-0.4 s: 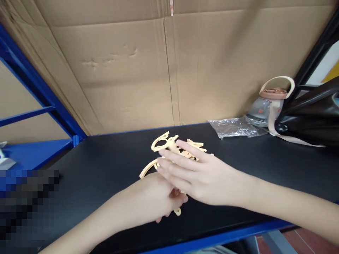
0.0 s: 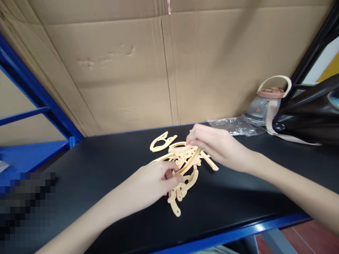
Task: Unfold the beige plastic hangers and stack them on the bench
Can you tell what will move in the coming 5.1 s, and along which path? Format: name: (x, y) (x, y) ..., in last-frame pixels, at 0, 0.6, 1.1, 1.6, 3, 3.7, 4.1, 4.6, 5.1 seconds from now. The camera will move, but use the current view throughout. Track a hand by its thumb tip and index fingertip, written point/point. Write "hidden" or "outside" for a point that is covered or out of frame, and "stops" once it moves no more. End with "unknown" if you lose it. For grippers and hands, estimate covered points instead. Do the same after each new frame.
beige folding plastic hanger: (179, 171) (154, 133) (157, 174) (165, 178) (175, 170) (186, 151) (185, 155) (184, 146) (182, 148)
left hand: (183, 175)/(179, 185) (154, 138)/(152, 131) (169, 161)/(172, 164) (165, 162)/(170, 162) (153, 150)/(153, 142) (171, 144)/(169, 136) (169, 157)/(165, 157) (166, 153)/(163, 158) (167, 149)/(170, 143)
right hand: (194, 142)/(193, 149) (198, 126)/(192, 123) (185, 156)/(190, 168) (184, 152)/(195, 164) (171, 163)/(174, 164) (183, 149)/(190, 162) (183, 159)/(188, 173) (189, 147)/(193, 155) (194, 143)/(184, 137)

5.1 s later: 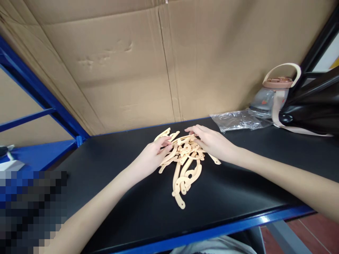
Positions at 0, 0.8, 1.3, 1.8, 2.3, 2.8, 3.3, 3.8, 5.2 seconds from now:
beige folding plastic hanger: (165, 136) (161, 146) (156, 143) (168, 126) (168, 136) (160, 132) (135, 112) (108, 171) (136, 157)
left hand: (169, 145)/(172, 139) (161, 151)/(155, 154) (158, 152)/(160, 145) (168, 145)/(170, 146) (168, 138)/(165, 135) (161, 132)/(160, 131) (177, 137)/(176, 157) (183, 145)/(173, 163) (183, 149)/(185, 143)
right hand: (196, 138)/(186, 133) (187, 148)/(187, 151) (186, 150)/(185, 152) (190, 137)/(188, 140) (207, 116)/(212, 118) (196, 130)/(193, 126) (192, 137)/(194, 142) (193, 147)/(187, 148) (190, 142)/(190, 143)

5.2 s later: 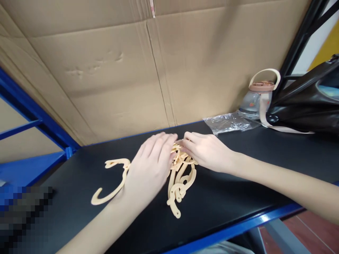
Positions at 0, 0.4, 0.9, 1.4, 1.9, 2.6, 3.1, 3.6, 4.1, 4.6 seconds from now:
beige folding plastic hanger: (127, 168) (124, 175) (106, 172) (172, 170) (173, 140) (140, 154) (138, 174) (132, 175) (142, 185) (129, 195)
left hand: (175, 157)/(177, 150) (167, 158)/(168, 163) (167, 152)/(157, 159) (201, 245)/(195, 246) (204, 228)/(193, 203) (164, 157)/(168, 155) (157, 172)/(167, 173) (165, 161)/(174, 159) (159, 160)/(170, 150) (155, 139)/(163, 142)
right hand: (183, 148)/(183, 149) (180, 157)/(188, 162) (184, 143)/(180, 144) (187, 152)/(182, 154) (195, 129)/(187, 135) (197, 129)/(199, 136) (173, 190)/(190, 179) (174, 168)/(185, 170) (179, 152)/(188, 162) (180, 150)/(178, 141)

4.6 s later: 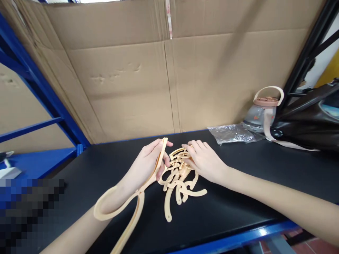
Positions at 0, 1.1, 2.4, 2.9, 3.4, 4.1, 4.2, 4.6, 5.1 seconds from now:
beige folding plastic hanger: (140, 192) (175, 159) (177, 166) (179, 164) (181, 160) (183, 160) (181, 161) (178, 158) hidden
pile of beige plastic hangers: (181, 176) (181, 176) (181, 176) (181, 176) (181, 176) (181, 176) (181, 176) (183, 164) (177, 144)
left hand: (165, 143)/(172, 146) (184, 156)/(182, 177) (178, 167)/(180, 167) (188, 158)/(182, 173) (183, 165)/(182, 172) (191, 204)/(194, 161) (191, 231)/(195, 166) (185, 184)/(183, 153) (179, 152)/(175, 134)
right hand: (185, 155)/(184, 147) (187, 167)/(184, 164) (182, 173)/(174, 155) (190, 162)/(190, 163) (192, 158)/(190, 160) (192, 137)/(188, 134) (192, 144)/(188, 140) (206, 182)/(186, 145) (182, 151)/(179, 134)

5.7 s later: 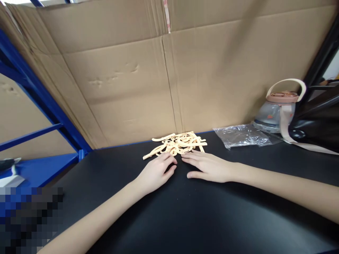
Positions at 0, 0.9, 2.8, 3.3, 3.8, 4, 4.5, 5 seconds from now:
left hand: (175, 165)/(177, 166) (175, 182)/(179, 168) unknown
right hand: (188, 178)/(182, 159) (195, 187)/(186, 168) (309, 158)/(295, 159) outside (317, 136)/(301, 152) (248, 161)/(236, 154) (187, 180)/(183, 160) (192, 183)/(186, 168)

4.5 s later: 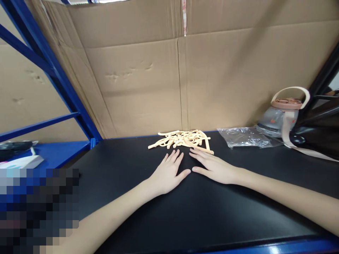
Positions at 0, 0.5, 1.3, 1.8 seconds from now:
left hand: (191, 170)/(184, 154) (187, 173)/(184, 158) (187, 173)/(185, 158) (184, 172)/(184, 158)
right hand: (193, 170)/(188, 154) (197, 173)/(191, 161) (196, 174)/(190, 160) (195, 178)/(187, 160)

